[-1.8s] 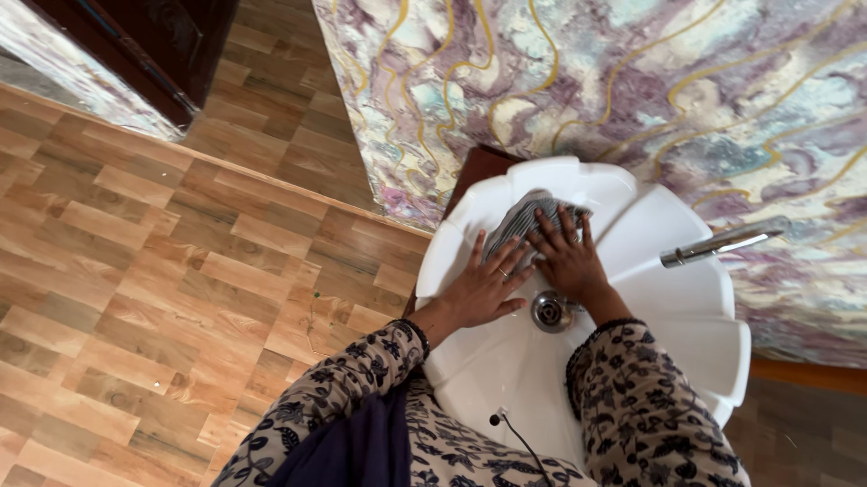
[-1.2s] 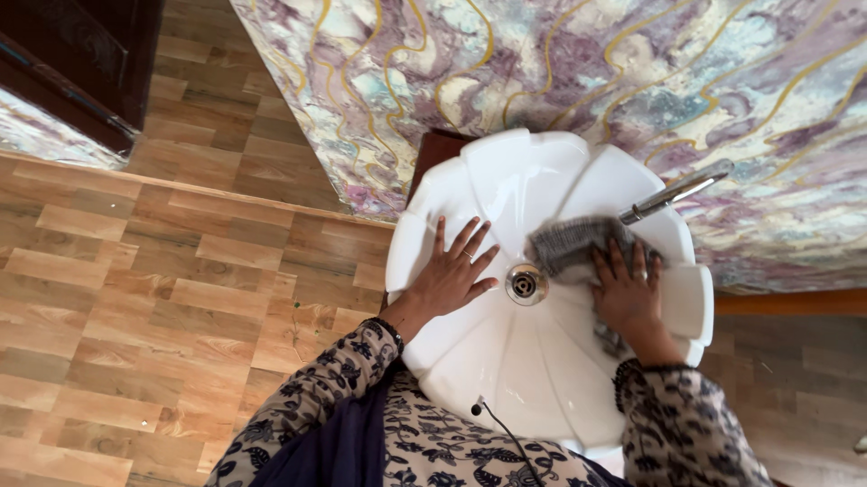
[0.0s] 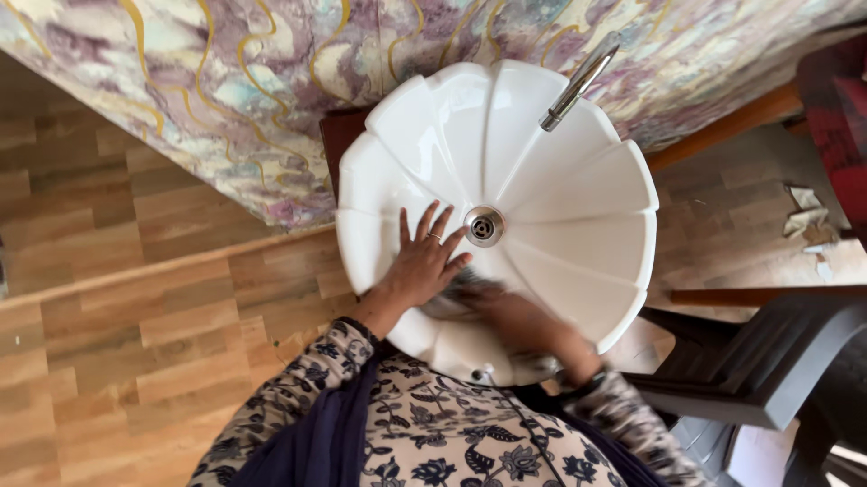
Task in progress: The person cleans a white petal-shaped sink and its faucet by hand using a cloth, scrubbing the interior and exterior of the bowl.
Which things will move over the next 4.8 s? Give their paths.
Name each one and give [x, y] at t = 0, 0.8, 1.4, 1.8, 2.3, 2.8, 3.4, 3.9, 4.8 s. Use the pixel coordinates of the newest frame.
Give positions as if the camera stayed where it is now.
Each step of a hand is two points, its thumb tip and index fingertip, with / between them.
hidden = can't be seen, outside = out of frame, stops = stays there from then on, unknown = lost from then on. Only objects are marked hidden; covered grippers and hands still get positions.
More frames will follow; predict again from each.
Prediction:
grey striped cloth: [467, 298] [550, 250] [514, 235] [475, 245] [442, 203] [456, 202] [452, 219] [474, 240] [475, 234]
left hand: [469, 260]/[464, 228] [471, 281]/[466, 249] [473, 213]/[482, 179] [465, 203]/[490, 186] [469, 199]/[493, 187] [469, 205]/[488, 196] [465, 210]/[486, 199] [467, 205]/[484, 192] [478, 192]/[490, 178]
right hand: [491, 315]/[467, 297] [549, 276]/[563, 250] [511, 264]/[510, 234] [499, 285]/[492, 254] [413, 234]/[422, 205] [414, 226]/[427, 202] [429, 253]/[431, 224] [377, 283]/[381, 260] [377, 294]/[379, 280]

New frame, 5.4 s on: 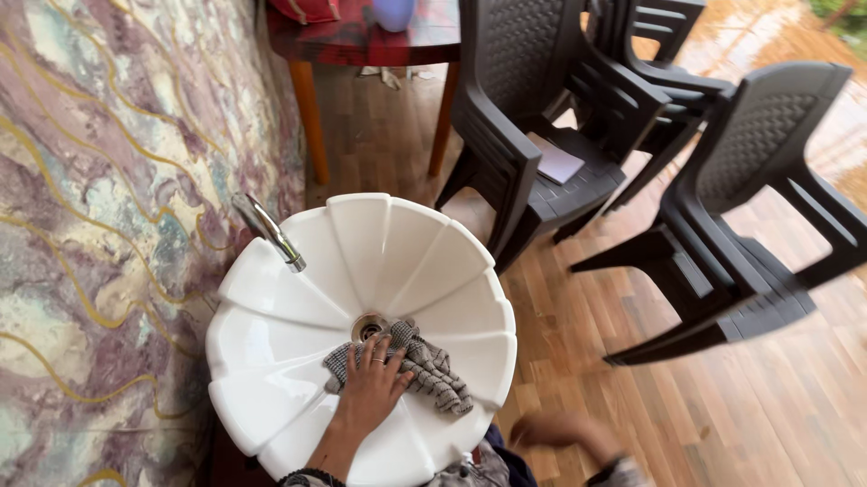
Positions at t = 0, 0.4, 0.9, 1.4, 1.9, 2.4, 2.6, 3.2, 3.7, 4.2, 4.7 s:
grey striped cloth: [410, 363] [420, 346] [406, 312] [416, 281] [372, 298] [367, 315] [392, 243] [312, 274] [286, 324] [427, 309] [422, 271]
left hand: [409, 376]/[398, 351] [391, 362]/[387, 326] [383, 341]/[375, 309] [373, 335]/[358, 305] [349, 320]/[335, 298] [351, 318]/[338, 296] [351, 320]/[341, 298] [349, 318]/[342, 298] [350, 320]/[340, 299] [353, 320]/[344, 299] [357, 320]/[347, 305]
right hand: [516, 449]/[506, 448] [402, 417]/[393, 369] [412, 352]/[401, 323] [428, 307]/[415, 285] [382, 324]/[378, 306] [381, 346]/[365, 337] [395, 269]/[389, 232] [346, 318]/[331, 294] [319, 361]/[309, 332] [410, 348]/[405, 312] [442, 300]/[419, 281]

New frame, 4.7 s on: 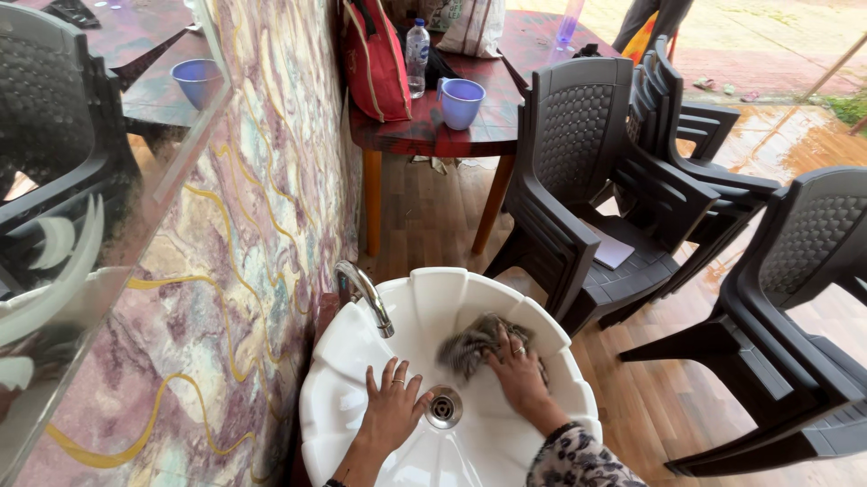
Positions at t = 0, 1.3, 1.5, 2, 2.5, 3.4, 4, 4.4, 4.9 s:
grey striped cloth: [485, 345] [435, 374] [394, 478] [406, 478] [416, 483] [499, 389] [468, 383] [444, 451] [424, 462]
left hand: [428, 395]/[415, 377] [436, 403]/[430, 390] [433, 406]/[425, 399] [433, 407]/[425, 396] [431, 402]/[420, 391] [429, 400]/[414, 397] [431, 403]/[413, 400] [428, 399]/[411, 396] [425, 396]/[414, 392]
right hand: [505, 376]/[482, 355] [441, 413]/[434, 389] outside/[411, 486] outside outside/[422, 481] [525, 401]/[503, 389] [509, 402]/[481, 388] [481, 485]/[457, 471] outside/[426, 482]

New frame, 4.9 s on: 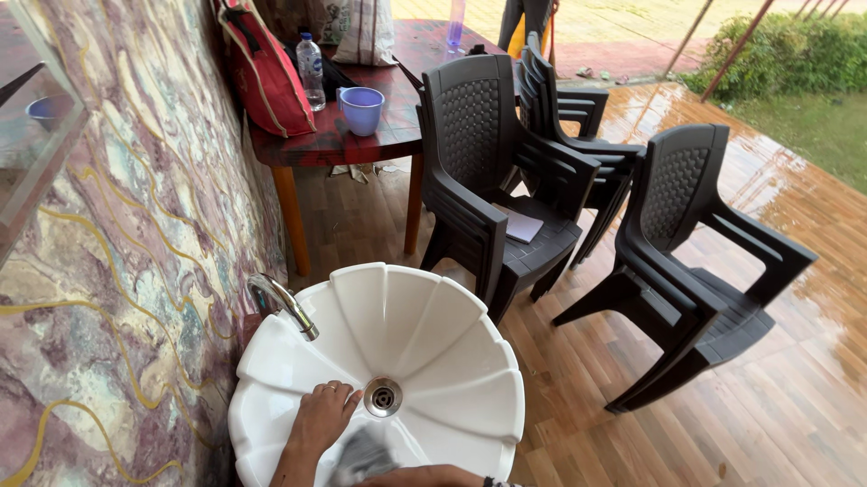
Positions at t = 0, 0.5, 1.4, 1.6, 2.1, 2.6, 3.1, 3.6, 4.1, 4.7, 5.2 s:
grey striped cloth: [366, 457] [410, 387] [365, 439] [356, 352] [355, 388] [343, 403] [387, 419] [392, 407] [386, 420] [394, 320] [387, 331]
left hand: [359, 392]/[348, 391] [343, 394]/[331, 395] [331, 429]/[321, 413] [325, 425]/[317, 404] [351, 419]/[329, 390] [348, 403]/[335, 404] [390, 430]/[370, 397] [419, 393]/[425, 378] [368, 358]/[371, 353] [335, 380]/[316, 361] [311, 375]/[306, 374]
right hand: outside/[371, 476] [425, 441]/[411, 430] [392, 486]/[351, 484] [392, 354]/[380, 348] [368, 438]/[344, 414] [352, 423]/[331, 377] [402, 443]/[368, 448] [382, 444]/[362, 437] [365, 429]/[349, 406] [405, 342]/[394, 305] [392, 347]/[388, 315]

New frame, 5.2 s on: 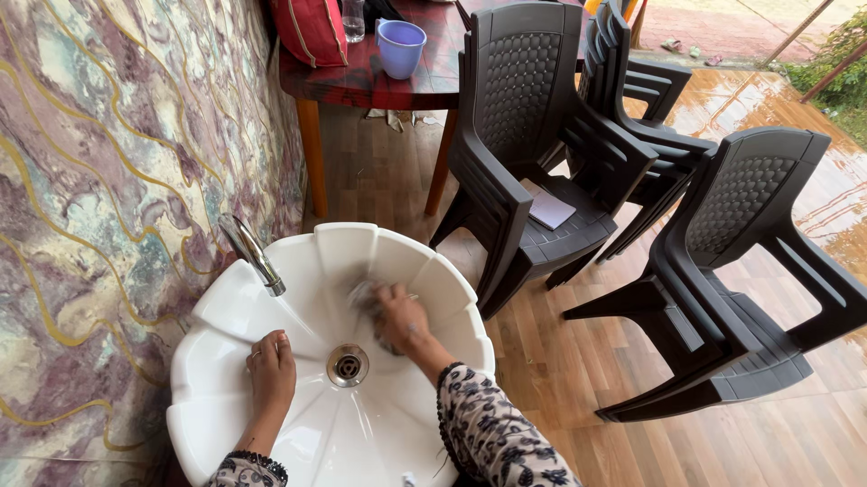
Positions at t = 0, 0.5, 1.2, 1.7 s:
grey striped cloth: [375, 308] [373, 315] [356, 323] [360, 307]
right hand: [377, 326]/[380, 292] [371, 323]/[380, 295] [355, 348]/[362, 312] [362, 331]/[365, 297]

